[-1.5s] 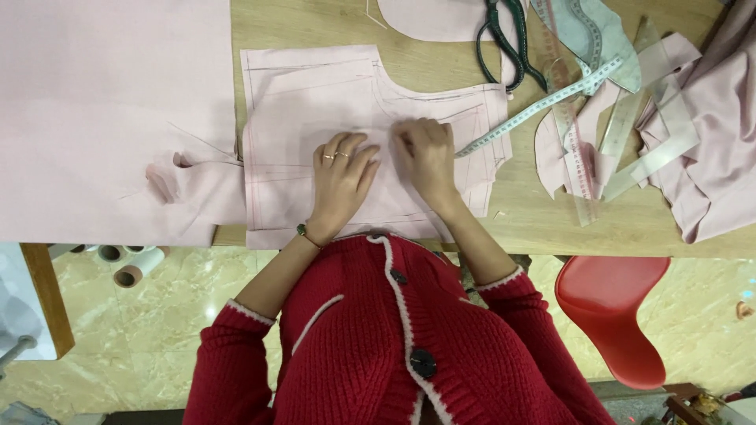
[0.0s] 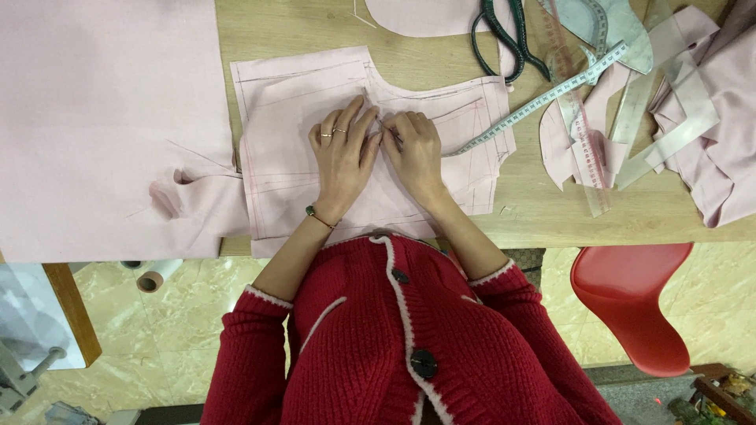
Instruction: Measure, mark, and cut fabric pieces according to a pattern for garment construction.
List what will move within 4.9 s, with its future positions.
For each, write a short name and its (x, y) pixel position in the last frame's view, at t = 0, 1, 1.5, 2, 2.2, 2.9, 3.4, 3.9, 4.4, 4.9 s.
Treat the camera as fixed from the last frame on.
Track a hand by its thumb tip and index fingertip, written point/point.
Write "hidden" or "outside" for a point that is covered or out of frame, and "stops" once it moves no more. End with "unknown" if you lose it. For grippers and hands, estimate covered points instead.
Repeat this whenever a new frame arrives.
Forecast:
light blue measuring tape: (537, 104) (547, 98) (548, 98) (546, 99) (546, 98) (561, 93) (564, 93) (579, 90) stops
left hand: (381, 132)/(377, 108) (379, 125)/(377, 97) (381, 125)/(375, 96) (380, 124)/(375, 96) (392, 124)/(396, 108) (398, 110)/(393, 120) (425, 125)/(421, 122) (425, 117)/(424, 122) stops
right hand: (386, 129)/(387, 129) (382, 123)/(385, 124) (397, 125)/(399, 126) (405, 124)/(405, 128) (404, 126)/(406, 129) (434, 121)/(436, 122) (433, 120)/(435, 124) (497, 104)/(497, 107) stops

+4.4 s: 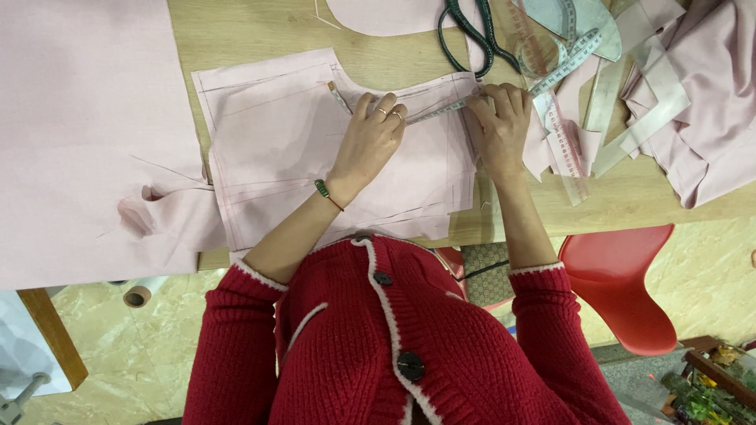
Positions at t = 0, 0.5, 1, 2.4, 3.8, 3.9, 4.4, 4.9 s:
light blue measuring tape: (545, 84) (544, 86) (491, 106) (471, 120) (478, 121) (481, 119) (493, 113) (515, 106)
left hand: (400, 120)/(400, 123) (401, 121)/(401, 120) (354, 86)/(336, 100) (342, 78)/(335, 71) (365, 87)/(363, 99) (364, 83)/(365, 92) (372, 88)/(373, 91) (402, 90)/(408, 84)
right hand: (468, 98)/(470, 103) (471, 98)/(472, 104) (380, 98)/(378, 107) (350, 86)/(349, 89) (379, 101)/(382, 101) (391, 100)/(396, 99) (415, 97)/(416, 104) (430, 80)/(429, 71)

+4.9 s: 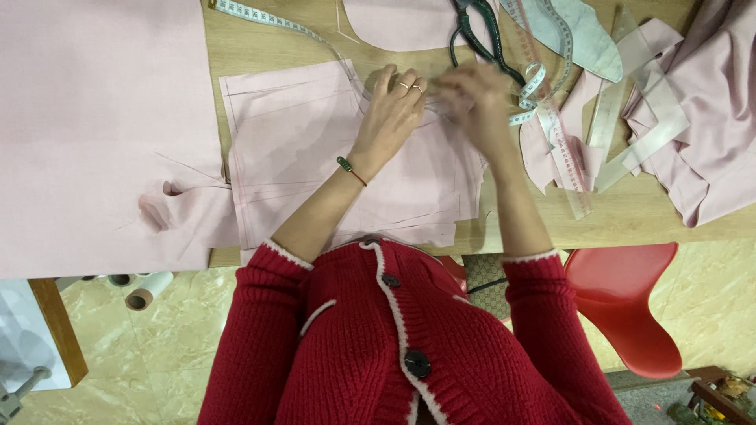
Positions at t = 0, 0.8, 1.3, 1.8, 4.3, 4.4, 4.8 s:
light blue measuring tape: (520, 116) (531, 91) (473, 99) (472, 95) (498, 69) (498, 69) (429, 69)
marked pink fabric bodice pieces: (354, 158) (354, 158) (354, 158) (354, 158) hidden outside hidden
dark green-handled tailor scissors: (480, 33) (496, 9) stops
left hand: (413, 98)/(419, 93) (412, 99)/(417, 97) (416, 97)/(416, 92) (411, 97)/(413, 97) (355, 188)/(324, 165) (354, 187)/(324, 166) (326, 212)/(320, 199)
right hand: (440, 90)/(439, 81) (458, 114)/(468, 106) (483, 94)/(482, 97) (487, 89)/(484, 95) unknown

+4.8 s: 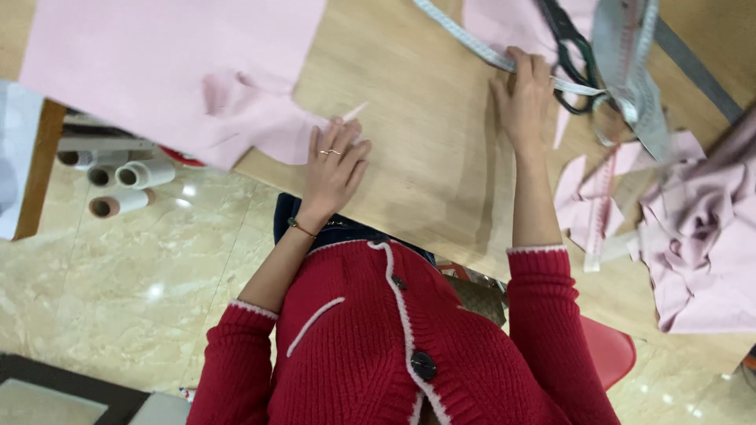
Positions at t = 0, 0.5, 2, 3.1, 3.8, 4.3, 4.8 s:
light blue measuring tape: (514, 66) hidden (639, 108) stops
large pink fabric sheet: (177, 59) (210, 59) (347, 52) (232, 24) stops
dark green-handled tailor scissors: (567, 45) (567, 45) (567, 45) (575, 46) (614, 77) (365, 216) (346, 170)
left hand: (365, 158)/(366, 144) (245, 107)/(240, 89) unknown

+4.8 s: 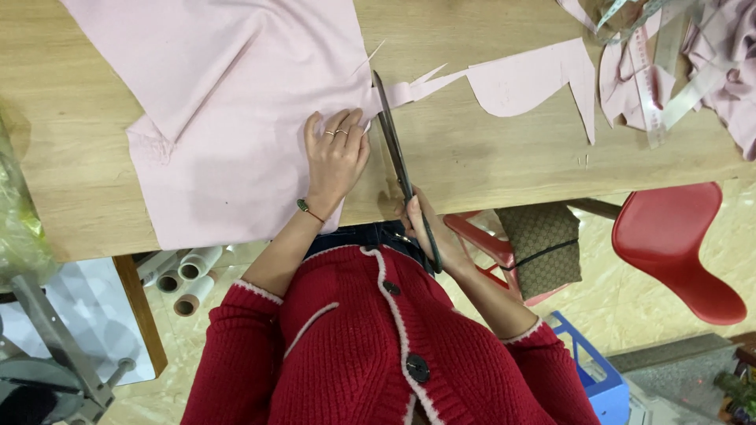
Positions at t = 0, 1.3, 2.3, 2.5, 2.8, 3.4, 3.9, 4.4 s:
large pink fabric sheet: (242, 106) hidden (215, 31) (213, 32) (207, 33) (205, 37) outside outside
dark green-handled tailor scissors: (405, 183) (622, 85) (554, 118) (545, 96) (522, 96) (567, 75) outside outside
curved pink fabric offcut: (526, 80) (548, 73) (565, 61) (565, 61) (565, 61) (565, 61) (598, 43) (652, 8)
right hand: (417, 195)/(399, 185) (611, 89)/(601, 103) (601, 122)/(521, 126) (582, 100)/(515, 101) (555, 96)/(496, 101) (571, 75)/(538, 89) (625, 34)/outside outside

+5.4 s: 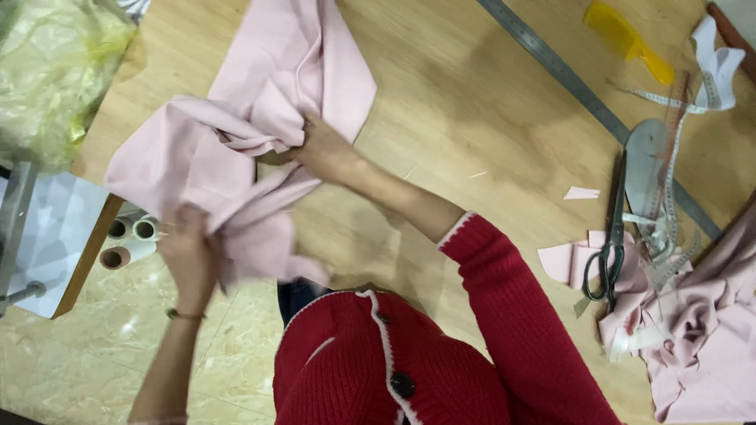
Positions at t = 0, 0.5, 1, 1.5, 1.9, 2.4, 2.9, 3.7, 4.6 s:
large pink fabric sheet: (260, 136) (436, 87) (554, 137) (560, 113) (490, 203) (484, 211) stops
left hand: (214, 231)/(206, 217) (395, 107)/(410, 86) (462, 20)/(479, 16) outside (299, 218)/(312, 209) (384, 209)/(395, 183) (358, 193)/(365, 162) (383, 205)/(385, 169) (325, 186)/(319, 149)
right hand: (282, 155)/(271, 160) (496, 160)/(512, 158) (598, 239)/(598, 220) outside (561, 286)/(557, 280) (446, 241)/(465, 224) (477, 242)/(494, 230) (492, 258)/(508, 251) (493, 261)/(507, 254)

